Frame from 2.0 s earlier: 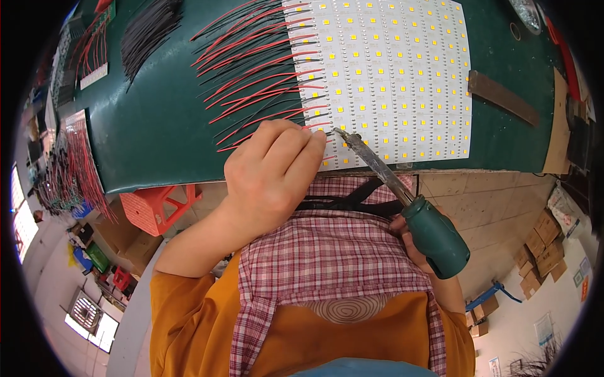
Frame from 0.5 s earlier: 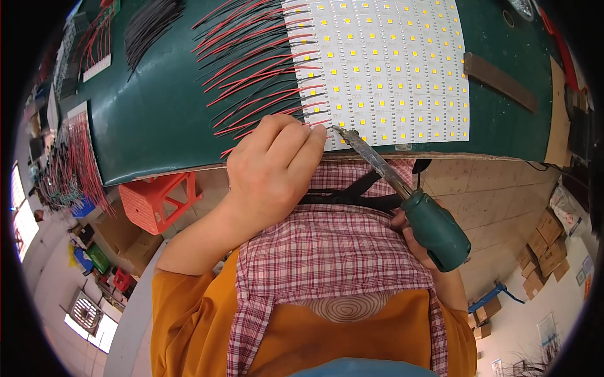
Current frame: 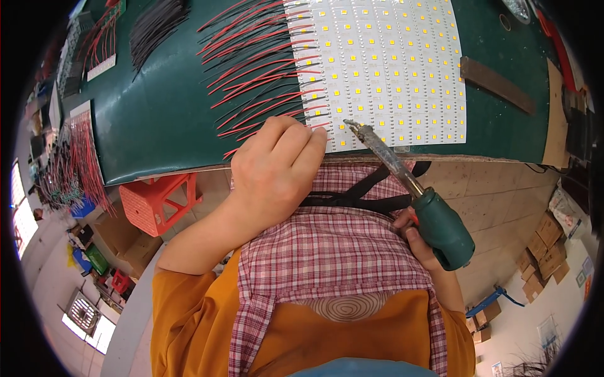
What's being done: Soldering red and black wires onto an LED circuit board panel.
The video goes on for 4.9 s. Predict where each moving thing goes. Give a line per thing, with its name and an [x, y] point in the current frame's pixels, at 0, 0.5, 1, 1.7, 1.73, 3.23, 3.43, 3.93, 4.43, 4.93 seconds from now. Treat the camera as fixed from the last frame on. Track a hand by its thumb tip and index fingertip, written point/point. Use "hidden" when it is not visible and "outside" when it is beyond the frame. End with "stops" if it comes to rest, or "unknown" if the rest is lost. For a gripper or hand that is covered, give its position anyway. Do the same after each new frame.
green soldering gun: [426, 200] [427, 192] [426, 191] [419, 206] [420, 206] [449, 144] [458, 142] [466, 131] [457, 135] [452, 139]
left hand: [306, 143]/[320, 132] [284, 124]/[286, 116] [292, 110]/[289, 107] [314, 149]/[317, 145] [314, 148]/[318, 145] outside outside outside outside outside
right hand: [394, 231]/[401, 211] [399, 223]/[400, 208] [396, 221]/[398, 205] [402, 230]/[402, 214] [403, 229]/[403, 214] [423, 188]/[426, 156] [431, 181]/[432, 154] [436, 173]/[437, 145] [426, 179]/[429, 143] [421, 185]/[425, 150]

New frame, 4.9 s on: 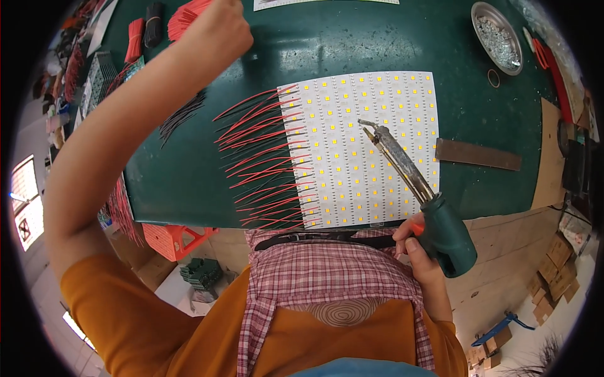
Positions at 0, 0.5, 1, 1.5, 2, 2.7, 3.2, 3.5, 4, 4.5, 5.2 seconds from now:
green soldering gun: [432, 204] [434, 196] [434, 193] hidden hidden [415, 204] [413, 202] [427, 193] [414, 210] [414, 210] [419, 208]
bunch of red wires: hidden [200, 114] [191, 109] [312, 105] [310, 97] [326, 120] [330, 117] [327, 116] [328, 130] stops
left hand: [210, 47]/[201, 46] [184, 111]/[187, 96] [172, 112]/[180, 96] [296, 107]/[307, 97] [295, 101]/[302, 94] [309, 134]/[316, 111] [310, 130]/[317, 110] [308, 130]/[315, 110] [310, 146]/[319, 126] [309, 144]/[320, 122] [306, 139]/[316, 117]
right hand: [401, 245]/[407, 215] [404, 238]/[409, 211] [402, 237]/[410, 209] [578, 252]/[581, 234] unknown

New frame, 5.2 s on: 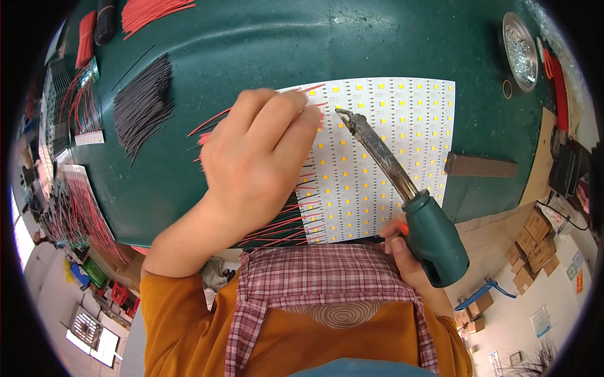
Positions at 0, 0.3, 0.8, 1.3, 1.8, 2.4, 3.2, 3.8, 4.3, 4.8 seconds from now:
green soldering gun: [416, 201] [409, 206] [401, 204] [410, 206] [400, 208] [412, 215] [412, 213] [400, 217] [396, 218] [403, 222]
bunch of red wires: [320, 121] [324, 129] [326, 133] [325, 144] [326, 143] [324, 155] [327, 152] [328, 164] [330, 165] [330, 178]
left hand: [296, 131]/[311, 107] [298, 142]/[318, 121] [299, 143]/[320, 121] [303, 157]/[318, 131] [301, 150]/[318, 129] [304, 166]/[318, 142] [302, 158]/[320, 141] [308, 175]/[320, 154] [309, 172]/[321, 152] [310, 184]/[324, 163]
right hand: [383, 240]/[384, 222] [382, 240]/[385, 222] [380, 235]/[383, 226] [381, 243]/[384, 222] [378, 239]/[378, 224] [380, 245]/[382, 229] [379, 244]/[382, 231] [375, 244]/[379, 232] [378, 244]/[381, 236] [380, 248]/[381, 236]

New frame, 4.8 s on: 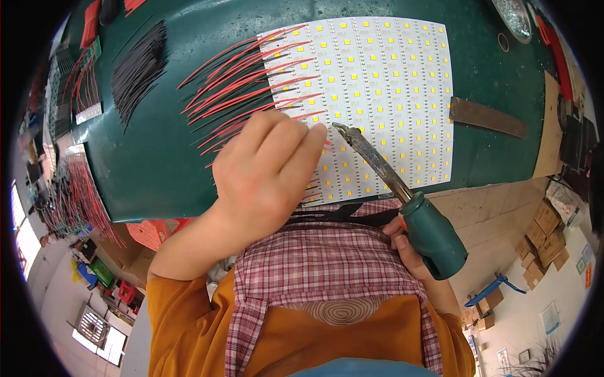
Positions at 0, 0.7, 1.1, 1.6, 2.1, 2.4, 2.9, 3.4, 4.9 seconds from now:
green soldering gun: [413, 204] [405, 204] [418, 197] [411, 188] [413, 195] [413, 194] [411, 201] [407, 203] [401, 204]
bunch of red wires: [327, 144] [328, 141] [325, 137] [296, 125] [281, 117] [126, 145] [318, 131] [323, 131] [321, 140]
left hand: [305, 153]/[319, 126] [305, 149]/[319, 125] [300, 144]/[315, 120] [272, 143]/[284, 112] [265, 135]/[271, 115] [100, 142]/[108, 118] [296, 150]/[309, 127] [302, 147]/[313, 130] [303, 158]/[312, 140]
right hand: [388, 233]/[389, 221] [382, 234]/[385, 222] [389, 231]/[389, 222] [394, 219]/[387, 210] [386, 233]/[389, 201] [386, 231]/[391, 199] [382, 233]/[386, 223] [387, 228]/[388, 220] [386, 228]/[387, 221]

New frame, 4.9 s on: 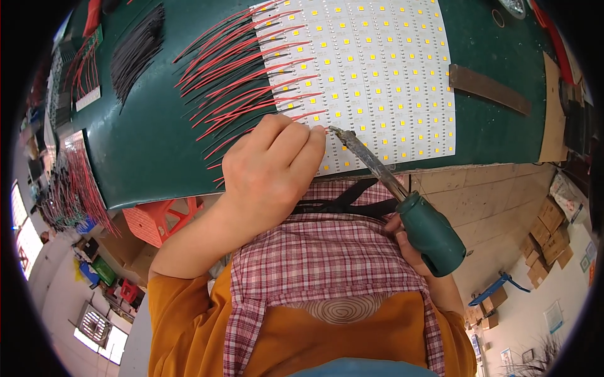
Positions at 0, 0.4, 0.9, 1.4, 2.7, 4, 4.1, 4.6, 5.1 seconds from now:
green soldering gun: [409, 203] [417, 202] [413, 211] [412, 206] [414, 200] [429, 169] [428, 168] [423, 163] [424, 159]
left hand: [307, 151]/[317, 130] [308, 148]/[318, 130] [309, 165]/[321, 143] [303, 156]/[320, 141] [298, 156]/[310, 140] [134, 26]/[138, 15] [134, 26]/[139, 14] [125, 22]/[127, 14] [111, 102]/[109, 104]
right hand: [393, 227]/[394, 220] [389, 234]/[389, 225] [393, 234]/[396, 221] [388, 234]/[389, 221] [390, 228]/[389, 220] [398, 204]/[403, 181] [397, 203]/[402, 181] [398, 199]/[397, 182] [396, 196]/[395, 175]

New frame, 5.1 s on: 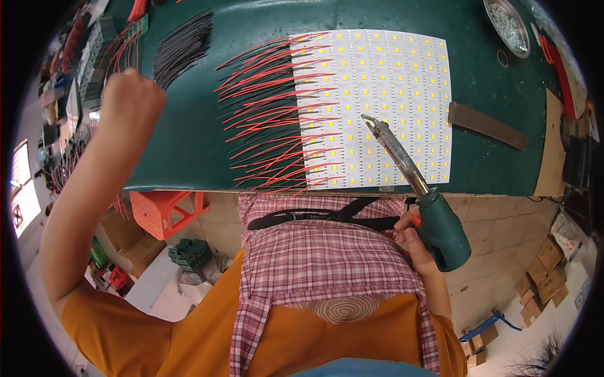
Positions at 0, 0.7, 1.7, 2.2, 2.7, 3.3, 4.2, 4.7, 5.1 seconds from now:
green soldering gun: [428, 198] [440, 131] [419, 173] [432, 165] [420, 185] [420, 184] [418, 186] [412, 189] [422, 184]
bunch of black wires: hidden [322, 51] [335, 70] [335, 69] [338, 82] [339, 83] [338, 95] stops
left hand: [142, 98]/[139, 99] [288, 65]/[302, 45] [312, 89]/[322, 66] [308, 87]/[325, 62] [311, 101]/[328, 78] [312, 102]/[329, 80] [313, 105]/[328, 88] stops
right hand: [399, 230]/[401, 211] [405, 186]/[410, 154] [391, 215]/[395, 194] [399, 210]/[398, 190] [386, 231]/[386, 207] [388, 232]/[386, 208] [387, 225]/[388, 208] [384, 234]/[389, 210] [393, 224]/[393, 203]

